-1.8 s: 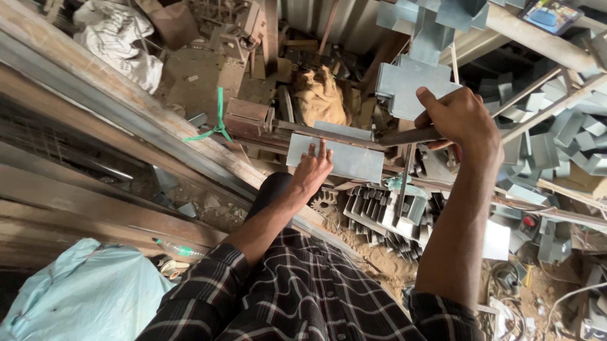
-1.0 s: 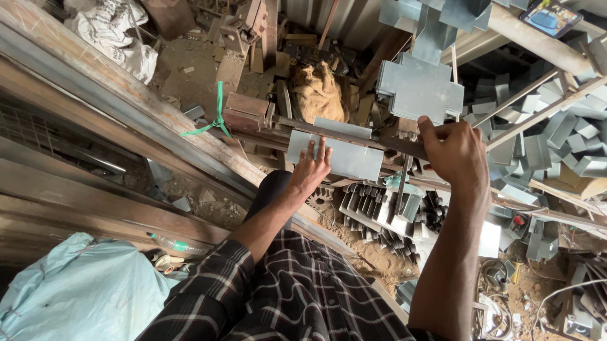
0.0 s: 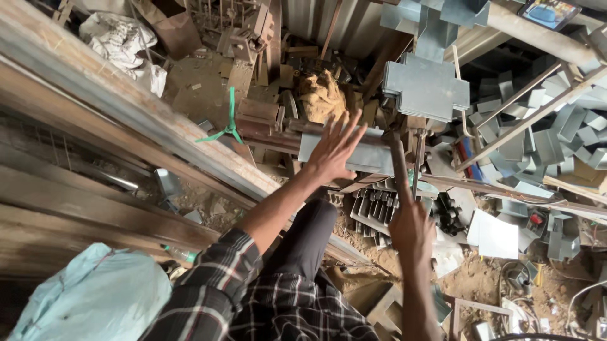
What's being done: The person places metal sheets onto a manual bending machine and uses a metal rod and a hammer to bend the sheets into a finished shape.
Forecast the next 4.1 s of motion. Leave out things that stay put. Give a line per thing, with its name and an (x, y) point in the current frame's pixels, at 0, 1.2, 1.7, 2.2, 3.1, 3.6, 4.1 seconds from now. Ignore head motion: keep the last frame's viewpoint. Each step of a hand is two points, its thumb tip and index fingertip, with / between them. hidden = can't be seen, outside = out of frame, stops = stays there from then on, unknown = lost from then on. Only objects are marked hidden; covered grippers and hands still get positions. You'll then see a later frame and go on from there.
bent metal sheet: (353, 154) (351, 150) (353, 152) (339, 149) (352, 151) (350, 147) (372, 133)
rusty pipe lever of the bending machine: (401, 178) (386, 174) (391, 173) (393, 183) (391, 186) (401, 189) (437, 110)
left hand: (349, 175)/(362, 128) (365, 163)/(348, 118) (360, 146)/(347, 113) (392, 157)/(380, 121) (371, 144)/(356, 123) (369, 139)/(357, 121) (369, 128)/(358, 113)
right hand: (404, 206)/(406, 175) (371, 204)/(386, 206) (381, 197)/(389, 201) (382, 201)/(392, 202) (382, 210)/(400, 202) (423, 183)/(411, 179) (471, 115)/(446, 110)

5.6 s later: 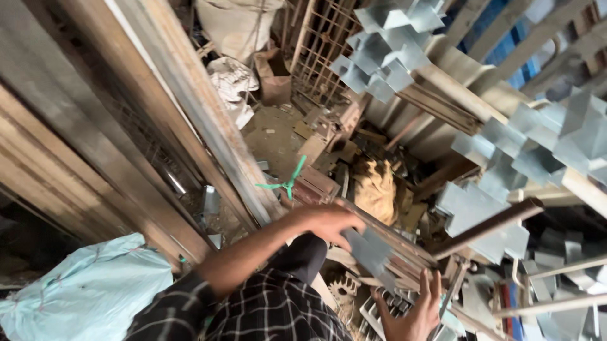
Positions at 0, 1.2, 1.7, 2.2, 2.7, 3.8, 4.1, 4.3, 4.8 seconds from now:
bent metal sheet: (370, 250) (329, 146) (320, 149) (325, 149) (321, 149) (324, 147) (322, 144) (319, 147) (317, 149)
left hand: (346, 253)/(358, 234) (315, 160)/(318, 149) (309, 165)/(313, 154) (314, 161)/(308, 152) (310, 158)/(311, 150) (314, 156)/(326, 150) (313, 155)/(315, 151) (312, 154)/(313, 153) (312, 160)/(310, 157)
right hand: (378, 296)/(427, 276) (363, 273)/(394, 247) (360, 273)/(392, 246) (359, 270)/(390, 246) (352, 264)/(388, 246) stops

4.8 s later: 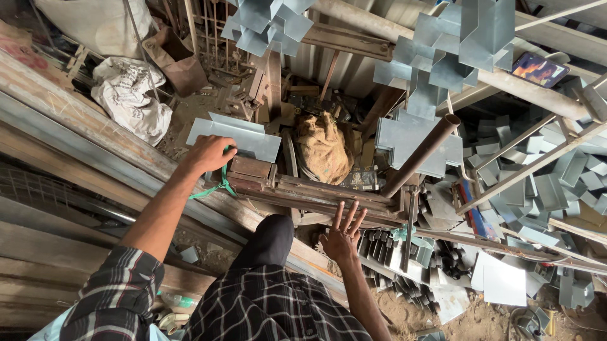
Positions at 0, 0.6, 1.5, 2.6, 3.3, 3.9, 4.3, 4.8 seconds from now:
flat cross-shaped metal sheet: (416, 143) (416, 143) (416, 143) (416, 143) (416, 143) (422, 136) (424, 136) (421, 130)
left hand: (236, 152)/(233, 149) (200, 177)/(199, 172) (217, 197)/(211, 190) (307, 201)/(314, 174) (307, 218)/(321, 178) (308, 219)/(321, 178) (308, 218)/(321, 178) (318, 202)/(318, 169)
right hand: (320, 236)/(344, 203) (317, 235)/(341, 201) (321, 238)/(344, 202) (440, 171)/(440, 161) (420, 172)/(428, 165) (420, 171)/(421, 159) (430, 171)/(426, 161) (423, 160)/(427, 153)

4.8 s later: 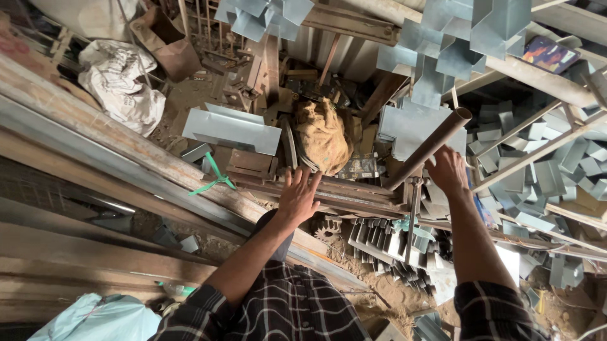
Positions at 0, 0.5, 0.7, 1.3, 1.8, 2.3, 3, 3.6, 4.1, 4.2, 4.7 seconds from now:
flat cross-shaped metal sheet: (427, 133) (424, 130) (426, 128) (423, 129) (429, 135) (462, 156) (406, 254) (425, 243) (333, 239) (327, 241) (326, 237)
left hand: (317, 204)/(317, 170) (315, 206)/(320, 168) (316, 204)/(321, 166) (314, 205)/(319, 167) (317, 205)/(320, 167) (315, 209)/(320, 170) (277, 285)/(295, 294) (290, 258)/(312, 248) (287, 213)/(290, 219) (284, 223)/(285, 223) (284, 220)/(286, 223)
right hand: (427, 161)/(431, 154) (461, 161)/(465, 143) (455, 163)/(465, 128) (454, 159)/(465, 124) (453, 163)/(496, 128) (502, 176)/(498, 181) (436, 306)/(428, 299) (455, 299)/(448, 288) (383, 247)/(378, 243) (378, 243)/(373, 240) (376, 242)/(370, 234)

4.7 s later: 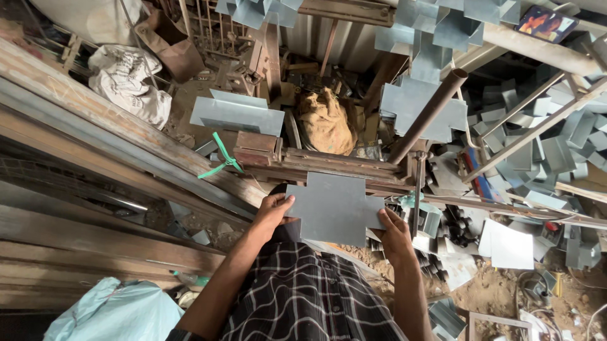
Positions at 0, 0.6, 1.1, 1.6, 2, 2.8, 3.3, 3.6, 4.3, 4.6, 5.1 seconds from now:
flat cross-shaped metal sheet: (335, 208) (339, 192) (334, 215) (338, 205) (339, 203) (341, 205) (345, 199) (343, 196) (346, 190) stops
left hand: (293, 197)/(296, 200) (295, 182)/(298, 184) (292, 202)/(296, 205) (296, 194)/(300, 196) (296, 193)/(299, 194) (298, 194)/(299, 197) (300, 190)/(298, 185) (301, 182)/(302, 181) (305, 173)/(305, 173) stops
right hand: (383, 212)/(377, 207) (388, 200)/(385, 194) (382, 219)/(376, 217) (384, 215)/(379, 208) (388, 211)/(383, 204) (389, 211)/(385, 206) (393, 202)/(387, 199) (389, 199)/(384, 195) (392, 193)/(389, 190) stops

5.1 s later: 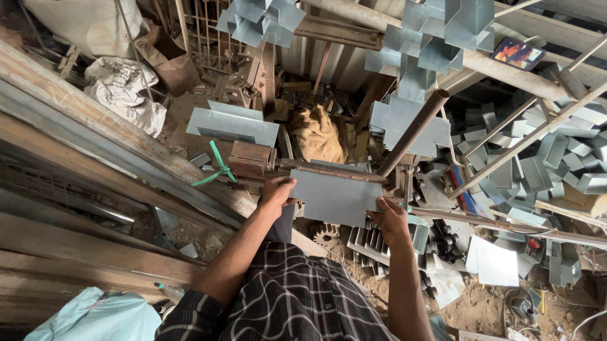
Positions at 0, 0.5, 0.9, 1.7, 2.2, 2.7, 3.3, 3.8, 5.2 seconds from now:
rusty pipe lever of the bending machine: (413, 134) (409, 177) (407, 173) (409, 176) (412, 182) (402, 178) (386, 190) (385, 200) (375, 215)
left hand: (295, 180)/(296, 181) (294, 186)/(294, 187) (293, 183)/(294, 183) (294, 182)/(294, 183) (294, 181)/(295, 183) (294, 180)/(295, 182) (291, 175)/(291, 177) (289, 173)/(291, 179) (348, 183)/(345, 156)
right hand: (380, 198)/(378, 196) (440, 151)/(439, 148) (433, 153)/(431, 151) (430, 158)/(427, 163) (439, 125)/(424, 162) (390, 184)/(409, 163) (401, 217)/(395, 200) (380, 238)/(389, 211) (366, 245)/(374, 246)

